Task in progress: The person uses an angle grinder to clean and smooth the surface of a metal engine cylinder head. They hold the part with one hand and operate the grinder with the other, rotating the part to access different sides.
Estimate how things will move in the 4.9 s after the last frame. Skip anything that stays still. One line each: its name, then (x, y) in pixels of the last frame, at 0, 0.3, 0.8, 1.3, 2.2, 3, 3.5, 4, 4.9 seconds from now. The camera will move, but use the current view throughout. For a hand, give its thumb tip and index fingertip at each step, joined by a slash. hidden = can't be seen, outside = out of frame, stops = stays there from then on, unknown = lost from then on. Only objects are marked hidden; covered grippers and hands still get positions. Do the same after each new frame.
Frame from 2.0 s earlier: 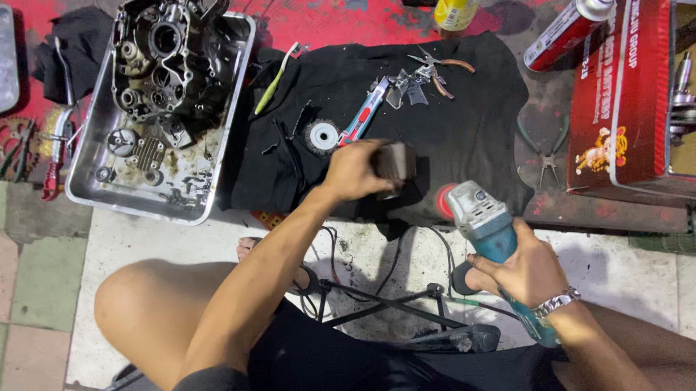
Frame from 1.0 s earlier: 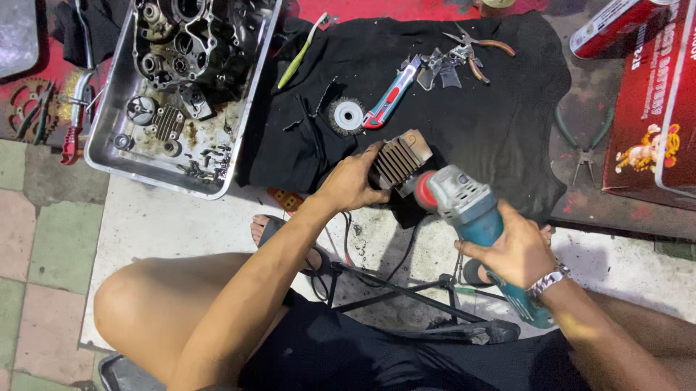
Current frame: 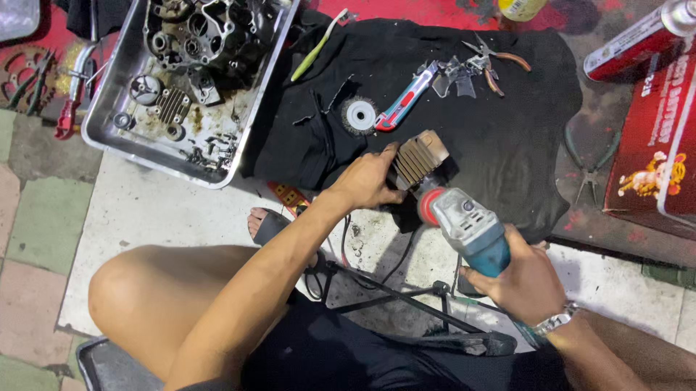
teal and silver angle grinder: (486, 250) (492, 240) (484, 234) (471, 242) (449, 252) (484, 230) (492, 235) (488, 235) (514, 240)
left hand: (399, 198)/(394, 140) (393, 194)/(394, 140) (391, 192)/(395, 140) (385, 192)/(393, 140) (380, 190)/(392, 139) (395, 197)/(391, 141) (403, 197)/(390, 147) (402, 196)/(392, 146) (389, 159)/(429, 132)
right hand: (463, 274)/(489, 234) (468, 258)/(499, 222) (471, 255)/(497, 206) (465, 268)/(487, 217) (450, 276)/(463, 222) (469, 255)/(497, 217) (474, 259)/(497, 229) (472, 262)/(496, 220) (490, 263)/(522, 226)

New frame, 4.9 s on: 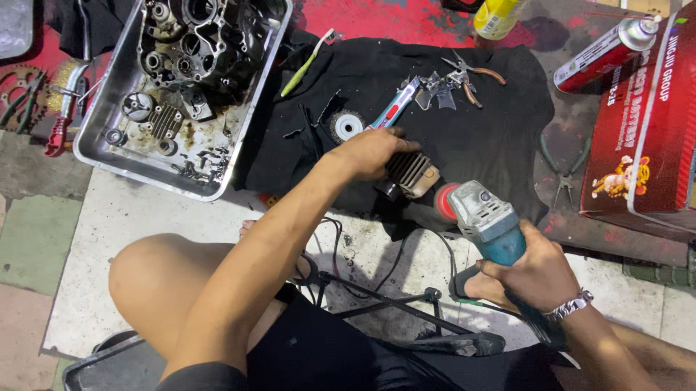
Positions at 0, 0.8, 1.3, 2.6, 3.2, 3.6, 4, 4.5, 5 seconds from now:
teal and silver angle grinder: (500, 241) (489, 239) (495, 238) (496, 232) (495, 231) (494, 229) (493, 223) (497, 214) (500, 228)
left hand: (381, 170)/(416, 145) (398, 178)/(425, 144) (398, 180)/(425, 140) (396, 180)/(425, 141) (396, 179)/(421, 139) (392, 176)/(419, 137) stops
right hand: (480, 263)/(507, 228) (473, 262)/(506, 217) (475, 261)/(502, 224) (478, 257)/(510, 217) (476, 255)/(508, 211) (478, 254)/(500, 216) (478, 250)/(509, 201) (480, 242)/(515, 193) (485, 254)/(510, 213)

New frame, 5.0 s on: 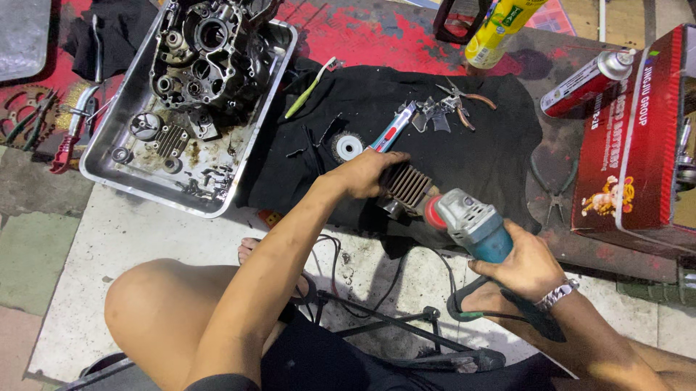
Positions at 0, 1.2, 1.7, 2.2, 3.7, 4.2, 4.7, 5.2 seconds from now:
teal and silver angle grinder: (489, 241) (487, 214) (472, 250) (489, 248) (482, 251) (493, 256) (490, 259) (500, 257)
left hand: (385, 193)/(409, 155) (387, 196)/(412, 160) (387, 195)/(410, 157) (385, 195)/(411, 157) (384, 199)/(407, 161) (378, 197)/(400, 157) (381, 202)/(394, 158) (373, 211)/(369, 174)
right hand: (476, 266)/(498, 227) (471, 238)/(503, 199) (459, 275)/(486, 230) (468, 269)/(485, 241) (463, 273)/(486, 238) (480, 278)/(507, 238) (479, 281)/(494, 255) (479, 277)/(506, 249)

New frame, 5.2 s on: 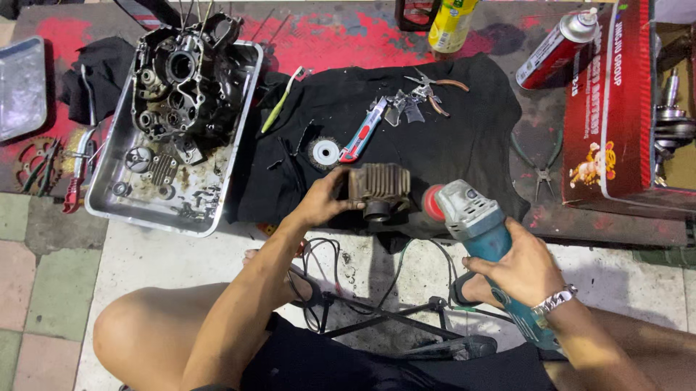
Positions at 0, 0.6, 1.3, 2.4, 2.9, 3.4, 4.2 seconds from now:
finned metal engine cylinder head: (378, 187) (376, 212) stops
teal and silver angle grinder: (488, 241) (451, 255) (434, 263) (427, 277) (420, 276) (397, 278) (389, 270)
left hand: (360, 209)/(354, 172) (326, 231)/(321, 212) (428, 276)/(423, 270) (425, 292)/(425, 291) (418, 288)/(417, 288) (401, 290)/(404, 293) (382, 286)/(391, 304)
right hand: (467, 265)/(496, 231) (435, 279)/(457, 237) (424, 284)/(440, 238) (424, 296)/(429, 247) (421, 297)/(426, 246) (404, 295)/(407, 246) (390, 287)/(398, 248)

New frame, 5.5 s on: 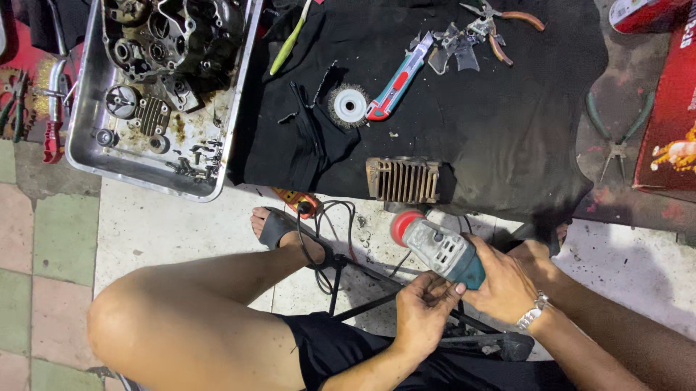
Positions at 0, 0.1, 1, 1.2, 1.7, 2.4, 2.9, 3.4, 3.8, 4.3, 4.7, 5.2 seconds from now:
teal and silver angle grinder: (464, 266) (466, 263) (473, 261) (470, 263) (450, 270) (445, 270) (423, 259) (402, 249) (397, 247) (418, 256) (405, 252) (441, 261)
left hand: (462, 287)/(456, 274) (462, 286)/(455, 273) (467, 290)/(455, 266) (470, 297)/(457, 274) (455, 300)/(445, 281) (449, 299)/(443, 278) (419, 291)/(421, 276) (380, 276)/(386, 260) (374, 271)/(386, 255) (405, 283)/(420, 275) (390, 280)/(400, 269) (416, 287)/(409, 279)
right hand: (459, 286)/(468, 232) (459, 284)/(471, 231) (461, 286)/(470, 231) (458, 287)/(472, 235) (454, 289)/(456, 231) (451, 295)/(455, 231) (423, 287)/(429, 222) (398, 271)/(404, 218) (388, 267)/(396, 213) (422, 279)/(425, 225) (403, 279)/(411, 226) (458, 288)/(449, 239)

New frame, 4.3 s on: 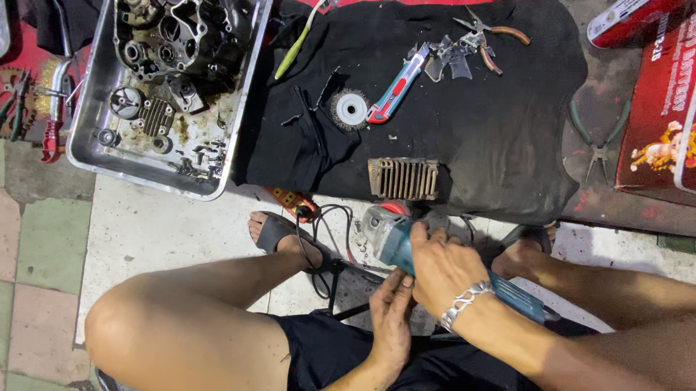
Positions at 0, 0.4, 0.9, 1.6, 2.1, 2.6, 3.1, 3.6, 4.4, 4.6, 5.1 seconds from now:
finned metal engine cylinder head: (403, 180) (403, 180) (403, 180) (423, 143) stops
teal and silver angle grinder: (419, 254) (406, 251) (441, 259) (535, 232) (504, 226) (491, 223) (494, 220) (497, 219) (499, 214) (495, 209) (486, 219)
left hand: (407, 280)/(421, 273) (391, 279)/(401, 269) (417, 283)/(410, 277) (408, 171)/(391, 114) (405, 172)/(387, 119) (404, 167)/(385, 122) (390, 153)/(386, 122) stops
right hand: (423, 276)/(425, 223) (404, 277)/(412, 226) (457, 285)/(448, 238) (524, 261)/(552, 223) (486, 251)/(512, 206) (474, 244)/(502, 200) (475, 243)/(502, 201) (478, 244)/(502, 205) (480, 234)/(499, 203) (479, 224)/(492, 202) (475, 245)/(501, 202)

